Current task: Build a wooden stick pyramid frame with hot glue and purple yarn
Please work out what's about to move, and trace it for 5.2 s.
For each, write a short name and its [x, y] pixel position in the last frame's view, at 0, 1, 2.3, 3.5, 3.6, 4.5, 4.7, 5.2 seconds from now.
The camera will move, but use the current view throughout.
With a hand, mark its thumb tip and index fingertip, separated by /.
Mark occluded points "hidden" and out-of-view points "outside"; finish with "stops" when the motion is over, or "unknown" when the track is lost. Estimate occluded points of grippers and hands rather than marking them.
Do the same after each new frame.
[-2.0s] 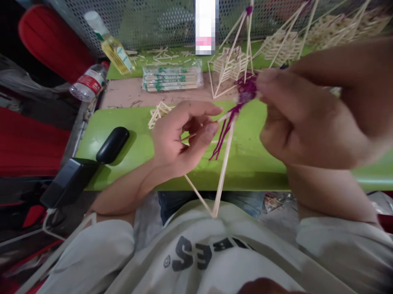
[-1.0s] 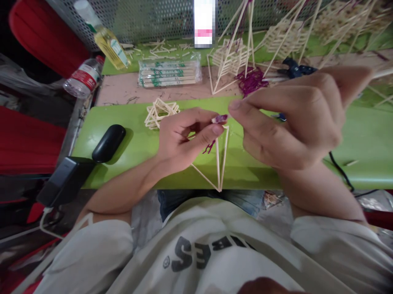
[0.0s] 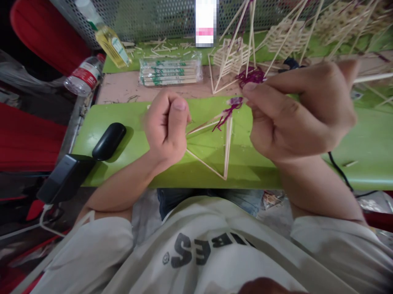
wooden stick pyramid frame with purple yarn tip: [218, 137] [216, 138] [211, 145] stops
left hand: [182, 103]/[186, 119] [223, 133]/[217, 126] [222, 125]/[217, 121] [206, 106]/[203, 98] [206, 114]/[207, 101] [202, 125]/[204, 115] [209, 137]/[218, 120] [197, 113]/[207, 113]
right hand: [254, 104]/[242, 93] [238, 115]/[234, 114] [220, 128]/[226, 134] [224, 125]/[224, 127] [223, 125]/[223, 127] [220, 125]/[223, 127] [217, 129]/[222, 125] [220, 127]/[223, 128]

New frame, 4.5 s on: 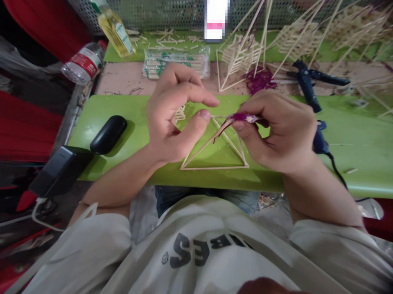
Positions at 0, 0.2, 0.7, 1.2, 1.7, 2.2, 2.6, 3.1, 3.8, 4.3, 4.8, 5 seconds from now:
wooden stick pyramid frame with purple yarn tip: [219, 143] [219, 143] [219, 143] [219, 143] [220, 144] [216, 148] [217, 146] [218, 150] [217, 152] stops
left hand: [218, 124]/[218, 113] [224, 137]/[231, 120] [213, 110]/[221, 111] [213, 111]/[220, 111] [204, 109]/[218, 112] [215, 99]/[210, 123] [220, 115]/[225, 107] [227, 131]/[230, 124] [223, 141]/[228, 126] [224, 128]/[227, 126] [226, 143]/[233, 134] [224, 131]/[228, 119]
right hand: [233, 125]/[235, 127] [229, 129]/[233, 125] [232, 127]/[234, 128] [232, 128]/[234, 129] [236, 127]/[234, 127] [238, 129]/[235, 120] [238, 123]/[244, 103] [234, 127]/[245, 116] [236, 138]/[234, 133] [229, 138]/[232, 134] stops

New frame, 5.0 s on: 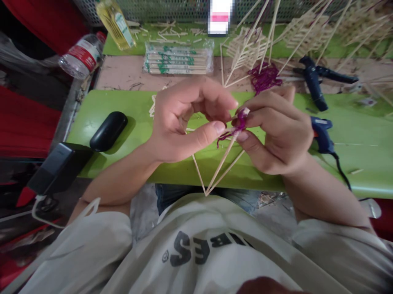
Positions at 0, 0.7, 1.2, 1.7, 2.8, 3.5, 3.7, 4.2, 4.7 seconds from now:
left hand: [233, 129]/[237, 116] [234, 142]/[228, 128] [236, 157]/[225, 136] [238, 154]/[230, 137] [219, 84]/[212, 114] [234, 121]/[232, 117] [232, 106]/[231, 115] [238, 118]/[230, 119] [243, 117]/[229, 117]
right hand: [235, 137]/[238, 132] [232, 140]/[237, 134] [232, 156]/[242, 139] [230, 153]/[241, 142] [232, 151]/[242, 139] [245, 126]/[252, 106] [250, 118]/[256, 93] [240, 134]/[251, 100] [233, 114]/[238, 113]

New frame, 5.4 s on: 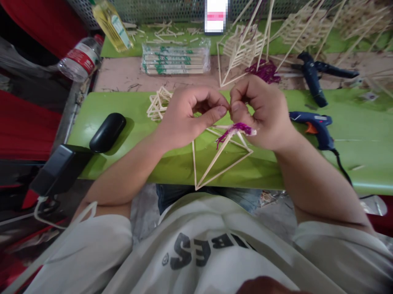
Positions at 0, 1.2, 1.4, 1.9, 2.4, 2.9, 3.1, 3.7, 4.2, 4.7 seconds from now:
left hand: [239, 116]/[227, 114] [227, 108]/[217, 115] [229, 107]/[219, 114] [236, 118]/[223, 117] [236, 117]/[224, 116] [234, 112]/[221, 115] [236, 114]/[223, 115] [233, 112]/[222, 115] stops
right hand: [228, 108]/[235, 110] [223, 111]/[226, 107] [224, 115]/[231, 101] [220, 124]/[242, 112] [223, 120]/[246, 116] [221, 117]/[251, 118] [221, 117]/[247, 121] [221, 117]/[243, 124] [216, 122]/[244, 120] [223, 117]/[244, 122]

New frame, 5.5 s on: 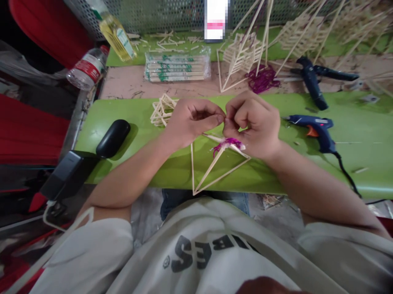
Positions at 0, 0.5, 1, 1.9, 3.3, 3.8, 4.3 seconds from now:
left hand: [234, 119]/[223, 121] [232, 122]/[228, 122] [226, 123]/[225, 123] [209, 119]/[221, 115] [218, 101]/[217, 103] [215, 145]/[219, 127] [227, 152]/[218, 142]
right hand: [226, 124]/[246, 129] [225, 128]/[242, 115] [225, 126]/[242, 116] [243, 110]/[242, 99] [244, 110]/[232, 119] [230, 147]/[233, 139] unknown

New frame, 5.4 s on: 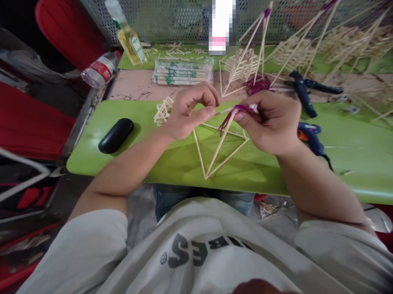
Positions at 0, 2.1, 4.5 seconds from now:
wooden stick pyramid frame with purple yarn tip: [221, 140] [220, 131] [221, 117]
left hand: [221, 107]/[213, 115] [135, 94]/[117, 99] [209, 74]/[213, 74]
right hand: [233, 115]/[236, 114] [238, 180]/[240, 165] [241, 88]/[244, 74]

